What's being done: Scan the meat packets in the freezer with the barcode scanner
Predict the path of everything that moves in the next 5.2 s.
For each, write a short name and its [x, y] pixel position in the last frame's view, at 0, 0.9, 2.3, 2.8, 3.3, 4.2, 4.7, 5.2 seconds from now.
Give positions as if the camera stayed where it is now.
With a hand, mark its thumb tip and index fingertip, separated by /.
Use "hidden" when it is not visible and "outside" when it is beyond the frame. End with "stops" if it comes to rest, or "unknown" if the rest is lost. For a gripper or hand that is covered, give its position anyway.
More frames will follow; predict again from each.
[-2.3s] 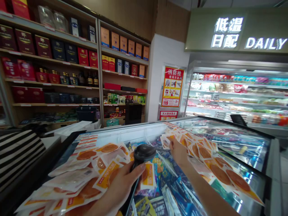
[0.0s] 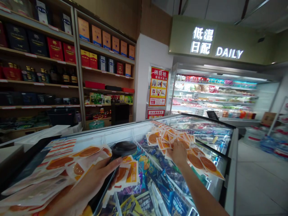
black barcode scanner: [123, 151] [132, 156] [133, 160] [132, 158] [131, 158] [134, 159] [137, 163] [135, 162]
orange and white meat packet: [179, 144] [169, 140] [165, 141] [157, 151] [152, 157] [123, 155] stops
left hand: [124, 156]/[119, 174] [130, 163]/[127, 182] [134, 169]/[129, 183] [131, 164]/[127, 180] [130, 164]/[130, 177] [133, 167]/[130, 183] [136, 174]/[131, 186] [135, 174]/[129, 186]
right hand: [171, 147]/[173, 145] [180, 139]/[178, 141] [177, 141]/[177, 140] [164, 150]/[168, 146] [159, 151]/[161, 151] [169, 141]/[169, 138] stops

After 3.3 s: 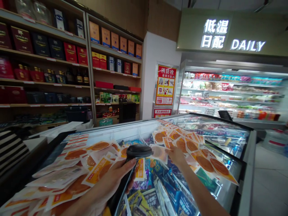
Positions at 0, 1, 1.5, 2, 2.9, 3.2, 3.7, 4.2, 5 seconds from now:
black barcode scanner: [138, 153] [141, 155] [144, 159] [142, 157] [102, 134] [116, 139] [139, 154] [153, 153] [156, 152]
orange and white meat packet: [159, 154] [132, 153] stops
orange and white meat packet: hidden [171, 139] [172, 140] [170, 142] [122, 167] stops
orange and white meat packet: hidden hidden hidden hidden hidden hidden [178, 138] [174, 144] [172, 146]
left hand: [137, 158]/[137, 172] [140, 162]/[137, 176] [143, 168]/[138, 180] [142, 168]/[136, 179] [107, 139]/[99, 152] [117, 143]/[116, 151] [139, 161]/[137, 173] [154, 160]/[154, 171] [156, 160]/[155, 171]
right hand: [166, 149]/[168, 149] [176, 140]/[176, 137] [177, 140]/[177, 138] [177, 140]/[176, 138] [132, 163]/[127, 160] [162, 147]/[161, 141] [182, 142]/[181, 142] [183, 143]/[181, 143] [183, 145]/[180, 144]

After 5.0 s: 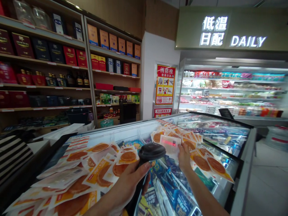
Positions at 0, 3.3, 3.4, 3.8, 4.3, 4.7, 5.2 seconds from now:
black barcode scanner: [151, 154] [143, 155] [144, 156] [146, 160] [148, 161] [144, 157] [143, 157]
left hand: [150, 162]/[150, 172] [140, 164]/[138, 182] [140, 165]/[139, 183] [143, 169]/[141, 185] [144, 173]/[142, 186] [140, 168]/[137, 181] [138, 166]/[135, 176]

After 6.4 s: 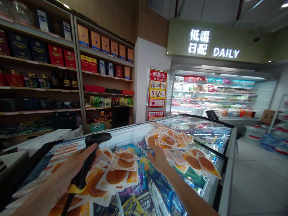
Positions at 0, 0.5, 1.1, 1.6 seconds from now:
black barcode scanner: [97, 140] [126, 151] [128, 153] [131, 152]
orange and white meat packet: [176, 156] [176, 156] [179, 156] [170, 145]
left hand: [100, 145]/[98, 157] [125, 157]/[123, 174] [127, 159]/[125, 177] [127, 161]/[129, 174]
right hand: [149, 153]/[148, 146] [173, 158]/[175, 151] [181, 148]/[181, 149] [178, 145]/[179, 145]

